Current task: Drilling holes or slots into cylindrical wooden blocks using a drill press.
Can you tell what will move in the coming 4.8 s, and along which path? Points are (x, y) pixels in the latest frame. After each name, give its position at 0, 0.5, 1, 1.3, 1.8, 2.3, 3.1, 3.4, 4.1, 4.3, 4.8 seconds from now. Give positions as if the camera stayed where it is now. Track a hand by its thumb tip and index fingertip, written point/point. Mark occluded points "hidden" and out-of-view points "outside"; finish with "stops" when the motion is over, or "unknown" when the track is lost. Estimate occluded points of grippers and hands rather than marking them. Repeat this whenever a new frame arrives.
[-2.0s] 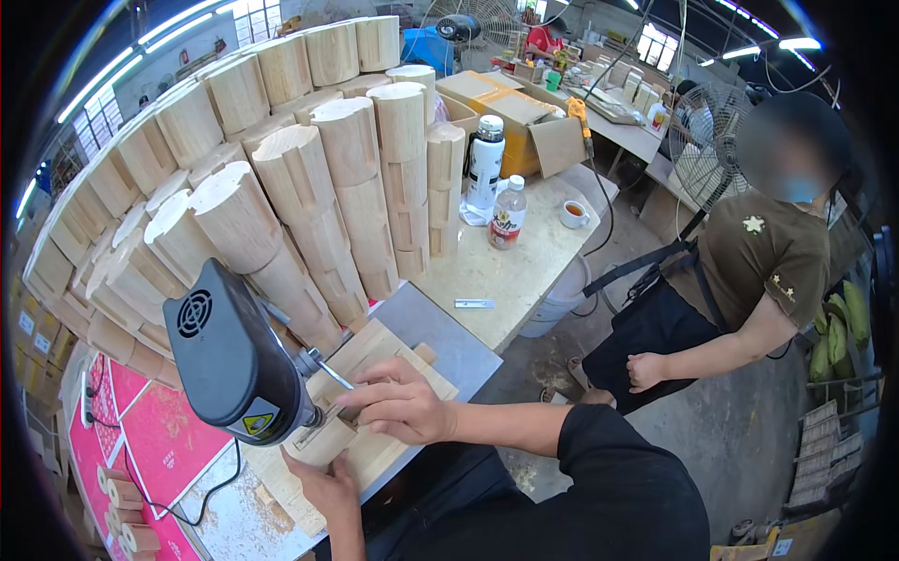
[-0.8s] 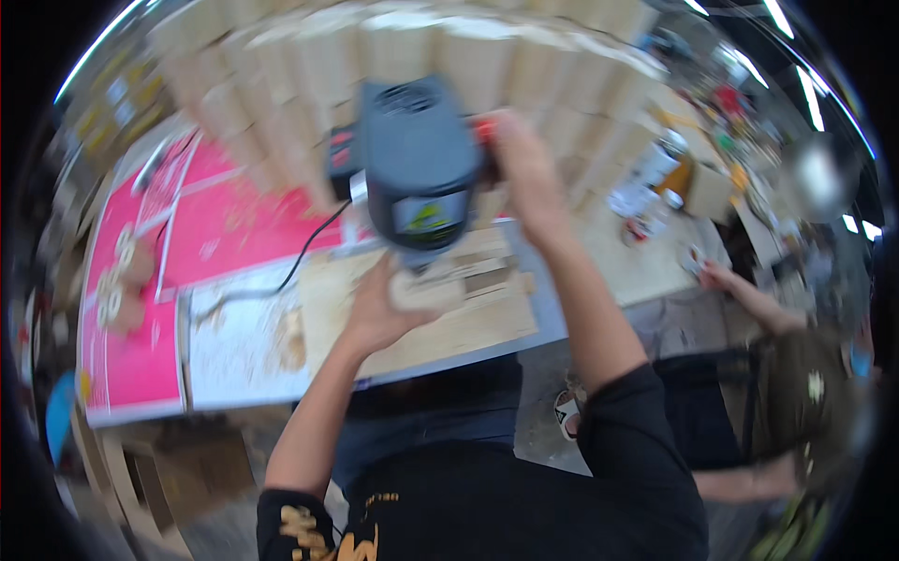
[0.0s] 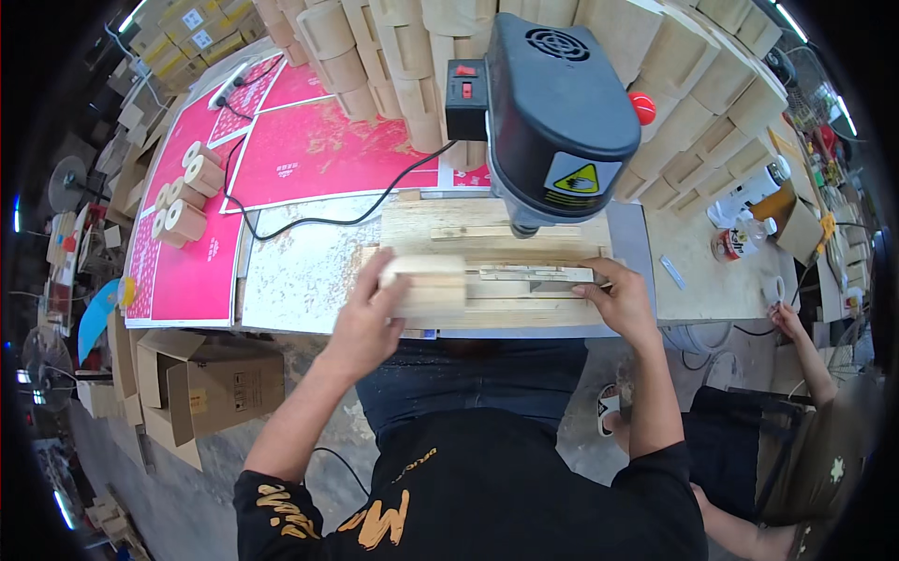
grooved cylindrical wooden block: (426, 285) (475, 266) (499, 250) (486, 263) (493, 257) (517, 258) (524, 263) (523, 271) (242, 295) (234, 297) (234, 312)
wooden jig with guide rail: (531, 283) (552, 261) (560, 250) (611, 265) (611, 265) (611, 265) (611, 265) (573, 255) (518, 291) (512, 284) (522, 290)
drill press lever with red knob: (641, 108) (641, 108) (641, 108) (630, 113) (593, 251) (630, 95) (647, 119) (637, 110) stops
left hand: (397, 315)/(399, 272) (473, 288)/(445, 228) (499, 284)/(450, 227) (480, 287)/(431, 234) (477, 280)/(430, 227) (511, 281)/(460, 229) (494, 281)/(460, 218) (483, 287)/(470, 216) (307, 299)/(251, 265) (249, 284)/(291, 252) (223, 300)/(253, 250)
right hand: (576, 289)/(581, 265) (588, 269)/(595, 246) (589, 268)/(589, 228) (624, 120)/(605, 103) (553, 272)/(557, 261) (615, 78)/(593, 93) (601, 94)/(590, 101) (561, 265)/(568, 226) (578, 296)/(579, 270) (580, 291)/(583, 258) (579, 292)/(605, 243)

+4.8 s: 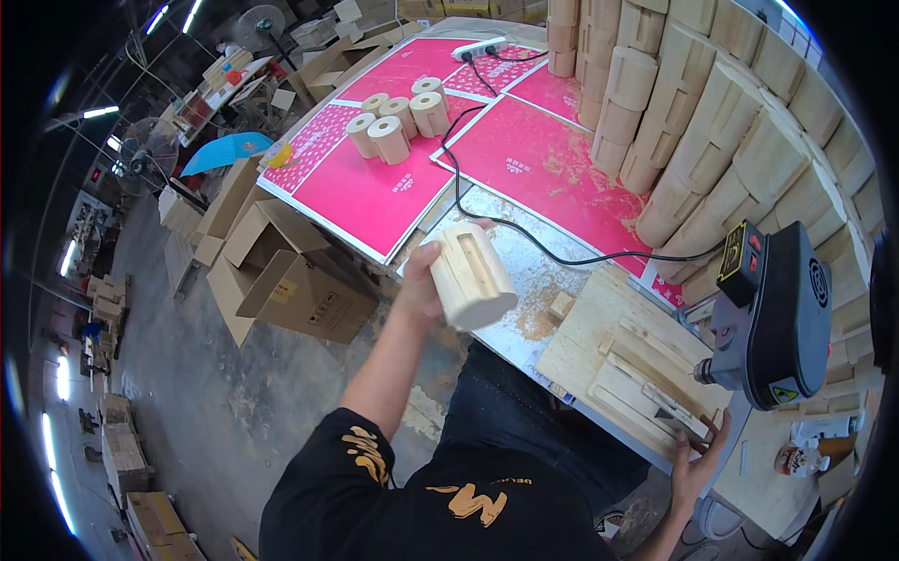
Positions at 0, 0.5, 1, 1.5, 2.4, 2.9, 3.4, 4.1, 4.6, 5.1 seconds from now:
grooved cylindrical wooden block: (471, 276) (403, 170) (425, 147) stops
grooved cylindrical wooden block: hidden hidden (642, 79) (626, 52) (601, 379) (672, 442) (654, 420) (658, 436) (673, 383) (651, 366)
wooden jig with guide rail: (655, 407) (661, 411) (651, 411) (640, 458) (657, 415) (687, 463) (675, 440) (679, 458) (699, 401) (682, 390)
left hand: (433, 243)/(482, 218) (417, 177)/(388, 159) (613, 150)/(593, 109) (628, 63)/(631, 58) (588, 405)/(635, 355) (638, 436)/(661, 380) (559, 287)/(570, 263) (540, 266)/(520, 221) (652, 408)/(659, 346) (637, 392)/(634, 326)
right hand: (686, 434)/(727, 410) (688, 445)/(728, 422) (683, 446)/(708, 426) (653, 501)/(658, 488) (678, 436)/(696, 421) (703, 492)/(714, 479) (689, 467)/(704, 453) (689, 484)/(707, 470) (709, 417)/(722, 403) (690, 402)/(706, 384)

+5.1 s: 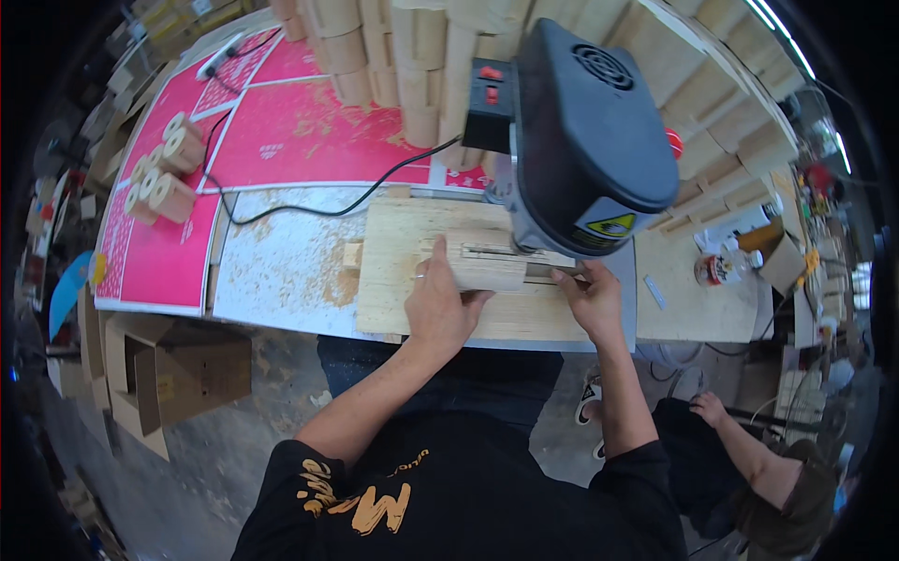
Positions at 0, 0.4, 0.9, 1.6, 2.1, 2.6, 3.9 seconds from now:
grooved cylindrical wooden block: (487, 262) (446, 258) (458, 255) (474, 251) (480, 244) (397, 306) (497, 263)
wooden jig with guide rail: (541, 266) (517, 254) (517, 254) (517, 254) (517, 254) (503, 301) (554, 270)
drill press lever with red knob: (673, 144) (651, 137) (581, 274) (569, 267) (595, 98) (578, 122) hidden
left hand: (488, 294)/(440, 235) (455, 282)/(425, 233) unknown
right hand: (555, 275)/(565, 248) (654, 120)/(623, 116) (555, 293)/(561, 293) (564, 293)/(566, 289) (644, 117)/(627, 105) (561, 317)/(570, 298) (575, 285)/(586, 253)

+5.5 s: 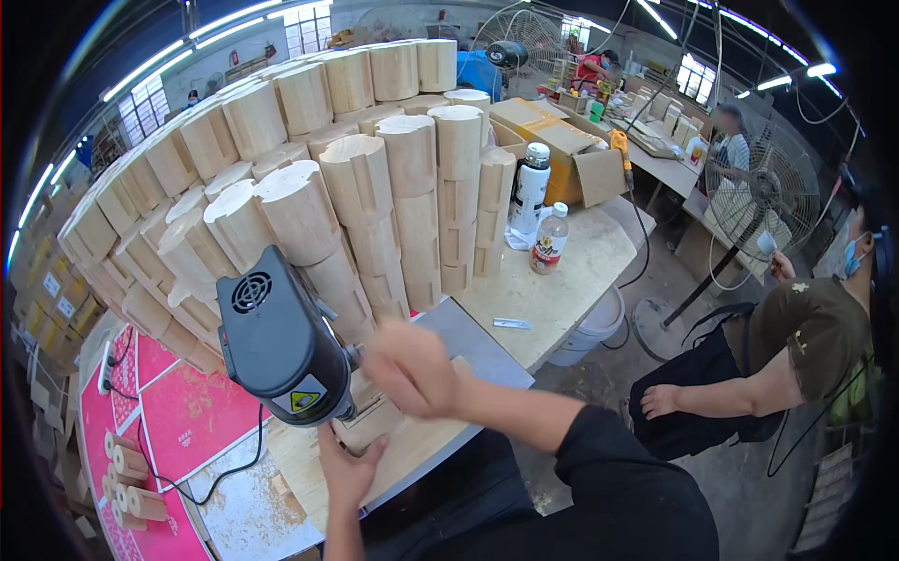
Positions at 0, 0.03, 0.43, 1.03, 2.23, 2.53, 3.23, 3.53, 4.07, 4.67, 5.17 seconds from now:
grooved cylindrical wooden block: (365, 425) (367, 419) (351, 489) (333, 470) (353, 438) (356, 434) (363, 427) (363, 424) (346, 472) (206, 539) (165, 528)
wooden jig with guide rail: (398, 403) (398, 403) (397, 449) (402, 424) (398, 401) (398, 401) (398, 401) (396, 412) (394, 426) stops
drill press lever with red knob: (386, 358) (364, 324) (335, 281) (335, 281) (331, 284) (398, 391) (403, 398) (370, 353) (331, 285) stops
left hand: (380, 440)/(324, 407) (378, 440)/(328, 405) (361, 522)/(324, 478) (331, 498)/(314, 473) (375, 455)/(300, 432) unknown
right hand: (374, 381)/(372, 370) (350, 338)/(349, 332) (422, 425)/(406, 412) (438, 397)/(428, 381) (337, 297)/(326, 286) (391, 419)/(393, 412) (393, 422)/(404, 417) (342, 354)/(349, 339) (424, 419)/(414, 394) (447, 397)/(426, 364) (445, 404)/(443, 360)

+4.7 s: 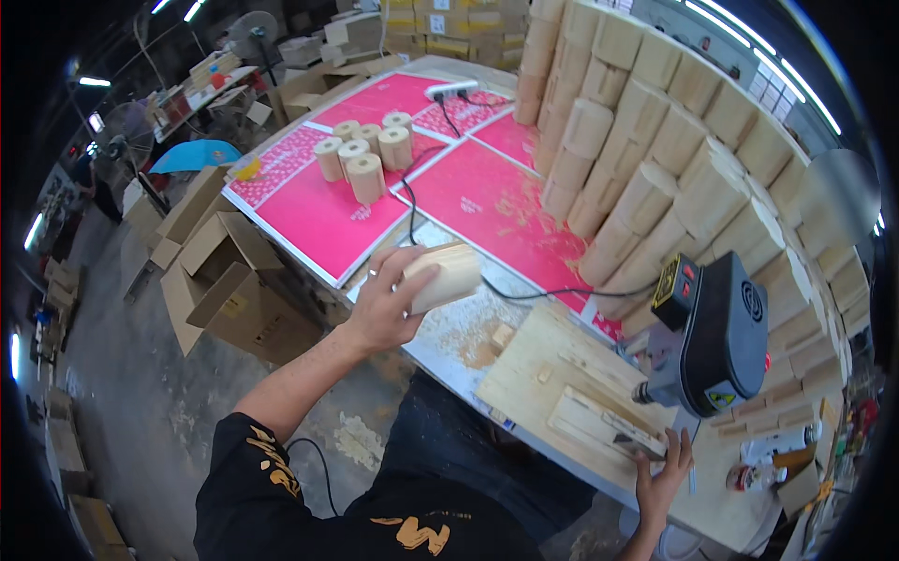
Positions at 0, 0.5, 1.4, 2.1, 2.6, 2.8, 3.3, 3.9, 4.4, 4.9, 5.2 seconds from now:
grooved cylindrical wooden block: (440, 276) (349, 197) hidden (377, 177) stops
grooved cylindrical wooden block: hidden (645, 204) (672, 168) (512, 369) (529, 395) (553, 408) (573, 396) (600, 397) (555, 381) (595, 402) (611, 410)
wooden jig with guide rail: (614, 431) (616, 433) (623, 430) (620, 443) (621, 449) (625, 451) (650, 428) (661, 427) stops
drill press lever with red knob: (767, 362) (767, 362) (767, 362) (767, 362) (767, 362) (767, 362) (767, 362) (713, 408) (671, 437) (741, 392) (669, 450)
left hand: (420, 301)/(436, 279) (393, 189)/(376, 167) (695, 209)/(676, 170) (514, 403)/(544, 380) (529, 431)/(565, 411) (556, 444)/(590, 400) (577, 430)/(585, 369) (581, 419)/(582, 361) (566, 413)/(567, 360) (594, 422)/(591, 364) (599, 431)/(602, 375)
right hand: (641, 458)/(669, 432) (634, 458)/(672, 443) (624, 460)/(637, 444) (619, 456)/(635, 440) (622, 460)/(636, 445) (619, 454)/(634, 439) (642, 434)/(662, 417) (764, 397)/(754, 374) (645, 436)/(652, 435) (749, 379)/(737, 383) (653, 442)/(661, 436)

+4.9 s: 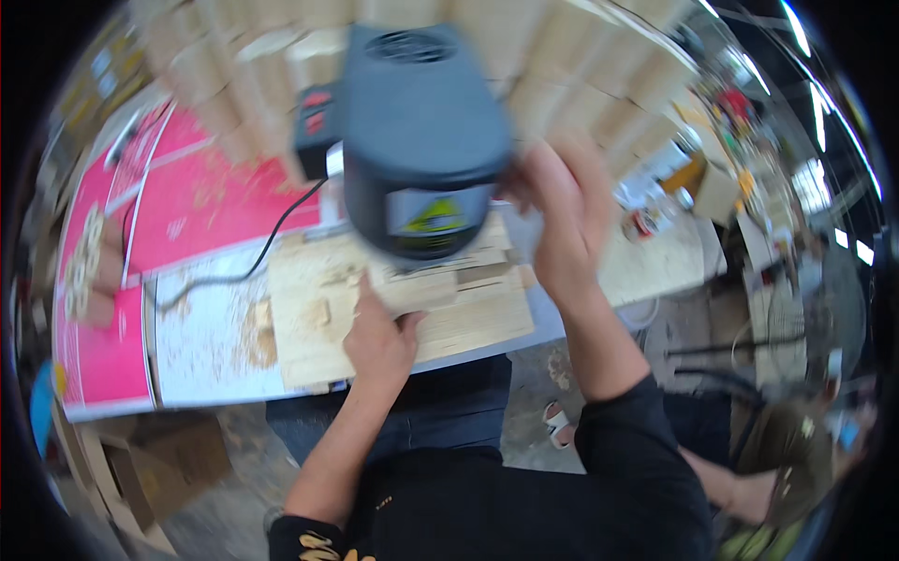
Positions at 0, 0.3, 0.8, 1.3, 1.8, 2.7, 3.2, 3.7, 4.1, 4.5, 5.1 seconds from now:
grooved cylindrical wooden block: (414, 286) (429, 284) (421, 301) (346, 325) (403, 301) (411, 285) (437, 279) (440, 285) (335, 365) (350, 328) (413, 283)
wooden jig with guide rail: (480, 269) (480, 269) (478, 289) (448, 304) (462, 284) (462, 292) (462, 292) (462, 292) (419, 333) (438, 313) (453, 284)
drill press lever with red knob: (531, 175) (511, 291) (556, 106) (556, 106) (556, 106) (510, 294) (562, 259) hidden hidden hidden hidden
left hand: (421, 313)/(361, 270) (433, 317)/(376, 272) (407, 340)/(374, 272) (321, 366)/(323, 316) (402, 339)/(356, 275) (411, 318)/(345, 264) (437, 310)/(371, 257) (435, 317)/(388, 245) (338, 416)/(319, 349) (321, 360)/(328, 316) (418, 319)/(355, 264)
right hand: (529, 152)/(520, 167) (484, 296)/(489, 283) (494, 256)/(495, 220) (507, 296)/(499, 278) (486, 283)/(479, 260) (510, 301)/(505, 275) (585, 239)/(557, 235) (589, 102)/(557, 99) (508, 309)/(498, 287) (516, 295)/(511, 273) (497, 277)/(498, 247)

